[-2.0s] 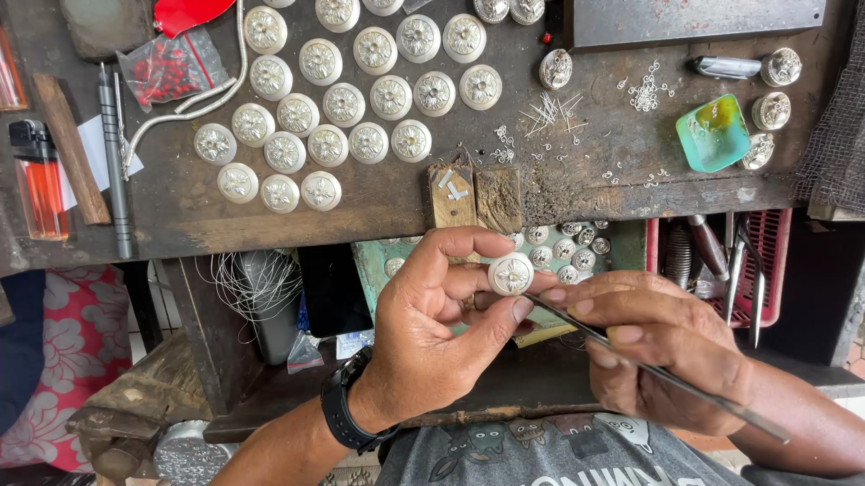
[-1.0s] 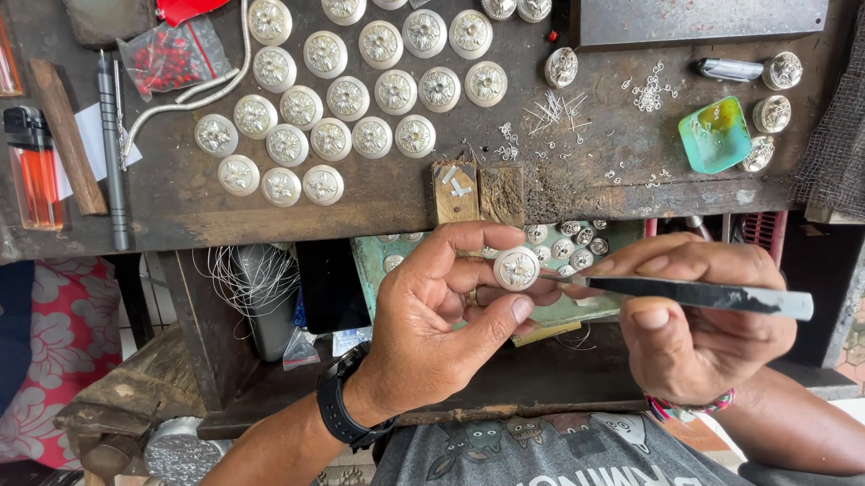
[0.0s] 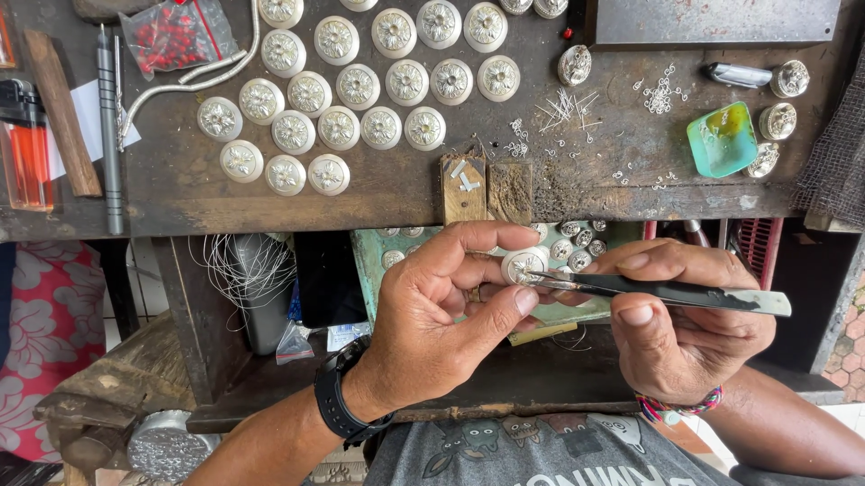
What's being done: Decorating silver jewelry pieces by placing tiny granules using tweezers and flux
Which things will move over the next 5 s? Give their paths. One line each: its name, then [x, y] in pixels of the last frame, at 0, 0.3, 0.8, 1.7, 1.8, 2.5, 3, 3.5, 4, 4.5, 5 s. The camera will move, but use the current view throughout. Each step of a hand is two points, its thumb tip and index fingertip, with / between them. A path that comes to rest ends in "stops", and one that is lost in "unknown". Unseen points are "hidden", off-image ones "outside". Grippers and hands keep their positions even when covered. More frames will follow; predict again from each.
round domed silver ornament: [523, 267] [523, 266] [521, 265] [522, 267] [522, 267] [518, 266] [522, 260] [524, 274] [542, 279] stops
black metal tweezers: [661, 290] [660, 289] [657, 287] [662, 288] [664, 287] [657, 282] [743, 287] [758, 356] [681, 380] [679, 374] [675, 374]
left hand: [532, 297]/[532, 241] [532, 297]/[531, 242] [532, 294]/[529, 243] [532, 298]/[529, 242] [533, 297]/[530, 242] [532, 295]/[527, 242] [533, 296]/[523, 233] [545, 308]/[516, 258] [556, 309]/[536, 261] [552, 302]/[531, 254] [555, 301]/[532, 255]
right hand: [635, 300]/[645, 271] [632, 299]/[638, 272] [626, 295]/[639, 272] [637, 297]/[646, 270] [638, 296]/[648, 269] [623, 289]/[638, 265] [725, 302]/[735, 264] [707, 334]/[742, 323] [628, 364]/[641, 331] [623, 355]/[646, 334] [624, 353]/[632, 333]

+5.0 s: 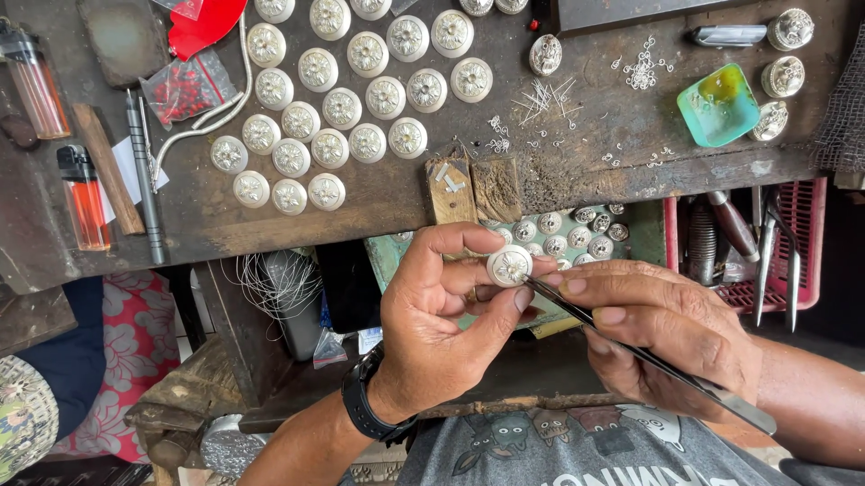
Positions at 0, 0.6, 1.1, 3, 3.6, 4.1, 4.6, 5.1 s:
black metal tweezers: [650, 356] [650, 358] [648, 358] [647, 353] [647, 359] [649, 358] [679, 342] [660, 348]
left hand: [527, 292]/[499, 250] [527, 292]/[499, 250] [525, 292]/[497, 249] [523, 296]/[510, 247] [523, 296]/[510, 247] [523, 296]/[510, 244] [527, 299]/[512, 243] [526, 298]/[517, 237]
right hand: [601, 339]/[604, 318] [600, 340]/[604, 321] [601, 341]/[601, 322] [608, 337]/[603, 317] [601, 343]/[600, 328] [601, 341]/[602, 326] [630, 330]/[631, 314] [615, 333]/[616, 321]

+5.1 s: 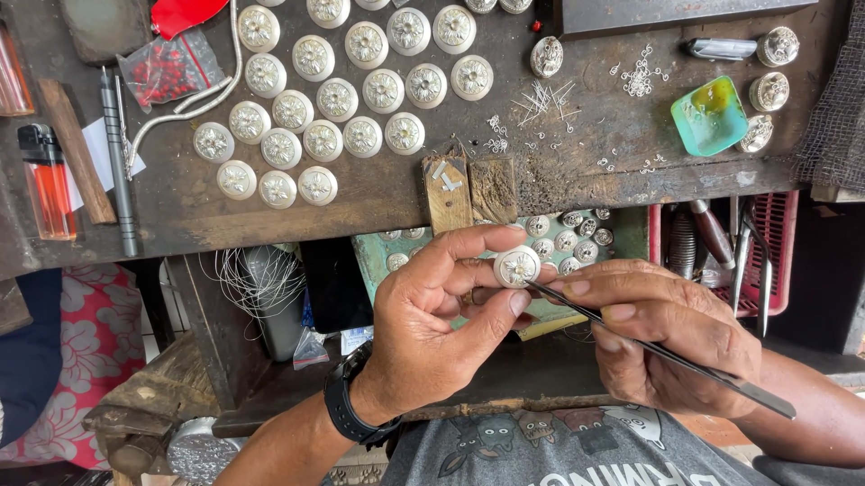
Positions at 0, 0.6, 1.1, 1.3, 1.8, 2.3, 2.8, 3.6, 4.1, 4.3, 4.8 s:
round domed silver ornament: [516, 266] [517, 266] [510, 270] [510, 270] [510, 270] [503, 275] [510, 284] stops
black metal tweezers: [658, 350] [669, 352] [685, 312] [665, 311] [663, 309] [746, 329] [661, 302] [642, 304] [641, 301] [641, 298] [754, 297]
left hand: [526, 298]/[519, 236] [526, 296]/[519, 238] [521, 301]/[516, 238] [518, 304]/[516, 239] [519, 303]/[517, 239] [512, 305]/[512, 245] [523, 318]/[512, 257] [527, 316]/[513, 256] [527, 317]/[513, 257] [526, 314]/[513, 254] [526, 315]/[518, 258]
right hand: [613, 335]/[615, 322] [620, 337]/[622, 321] [630, 311]/[629, 291] [618, 307]/[624, 284] [616, 306]/[622, 284] [685, 320]/[694, 287] [629, 304]/[633, 271] [606, 303]/[609, 271] [604, 301]/[611, 268] [604, 300]/[610, 267] [707, 283]/[727, 244]

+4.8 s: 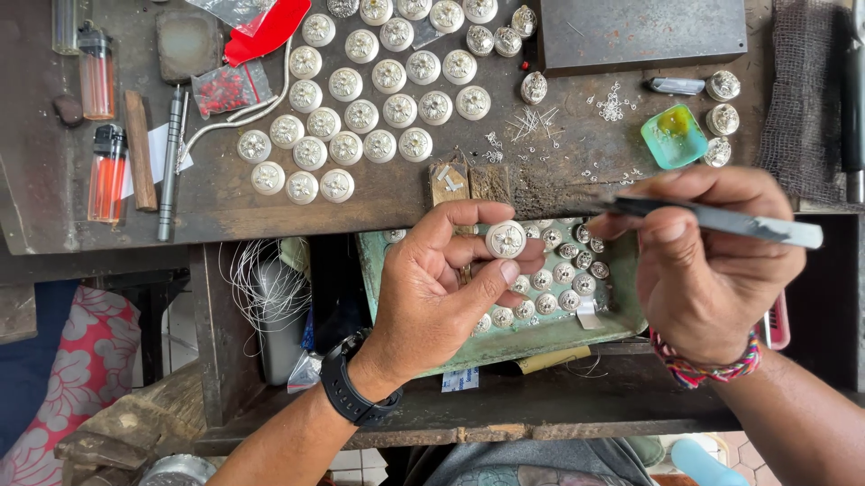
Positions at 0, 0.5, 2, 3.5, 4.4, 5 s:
round domed silver ornament: [506, 239] [527, 255] [549, 271] [547, 267] [519, 255] [516, 261]
black metal tweezers: [707, 217] outside hidden outside stops
thin black and tan brush: hidden hidden outside outside [668, 328] [654, 333]
left hand: [516, 267]/[508, 218] [533, 284]/[535, 228] [563, 300]/[558, 247] [561, 296]/[552, 240] [528, 284]/[523, 229] [529, 289]/[517, 244]
right hand: [669, 217]/[685, 192] outside outside [828, 107]/[855, 94] [610, 307]/[611, 293] [595, 310]/[597, 296]

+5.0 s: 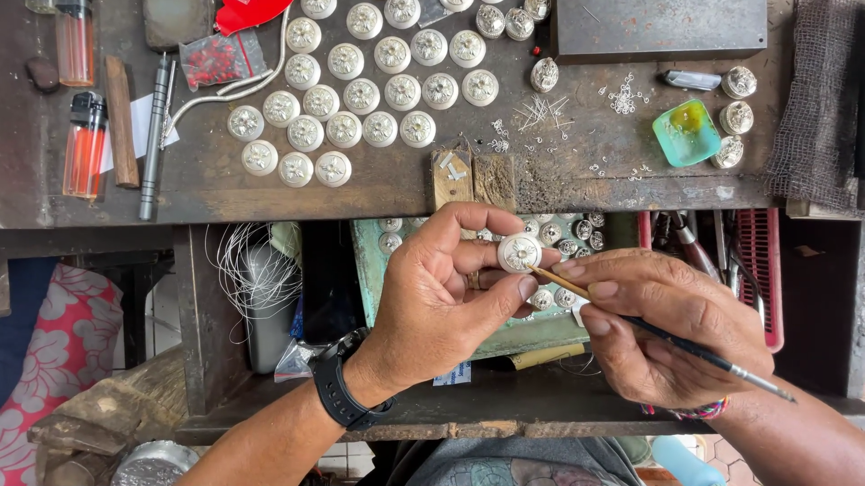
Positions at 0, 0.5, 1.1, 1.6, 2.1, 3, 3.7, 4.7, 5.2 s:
thin black and tan brush: [662, 333] [656, 300] [656, 299] [670, 301] [665, 311] [676, 312] outside [848, 120] [830, 231]
left hand: [532, 283]/[521, 235] [529, 282]/[531, 231] [528, 281]/[530, 230] [530, 283]/[530, 231] [512, 268]/[528, 228] [510, 260]/[526, 230] [514, 255]/[535, 223] [544, 290]/[538, 231] [547, 284]/[539, 231]
right hand: [601, 307]/[604, 292] [591, 290]/[596, 278] [591, 286]/[593, 272] [602, 291]/[622, 274] [595, 297]/[613, 277] [608, 296]/[624, 283] [834, 145]/[813, 156] [786, 110]/[791, 109] [756, 206]/[764, 233]

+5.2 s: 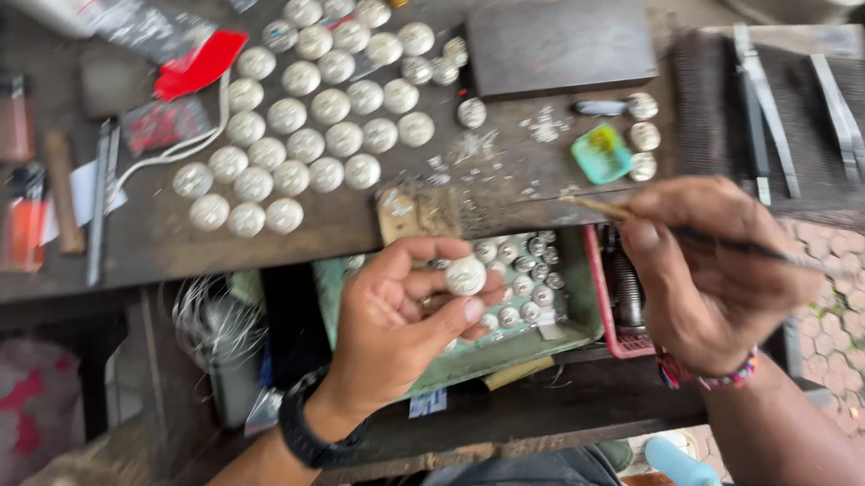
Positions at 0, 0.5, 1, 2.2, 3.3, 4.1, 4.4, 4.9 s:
round domed silver ornament: [465, 275] [452, 280] [452, 282] [451, 281] [474, 280] [469, 274] [467, 262] [467, 251]
black metal tweezers: [838, 115] hidden hidden hidden hidden outside [749, 130] [639, 121]
thin black and tan brush: [703, 236] [598, 334] [595, 334] [585, 343] [836, 39] [779, 92] stops
left hand: [482, 308]/[470, 259] [468, 311]/[457, 260] [468, 312]/[458, 260] [467, 312]/[460, 258] [483, 310]/[479, 258] [482, 305]/[474, 255] [481, 293]/[473, 245] [480, 272]/[471, 236]
right hand: [643, 220]/[656, 242] [533, 325]/[540, 310] [528, 321]/[536, 308] [533, 324]/[532, 317] [838, 84]/[848, 74] outside [711, 139]/[731, 119] [612, 123]/[623, 110]

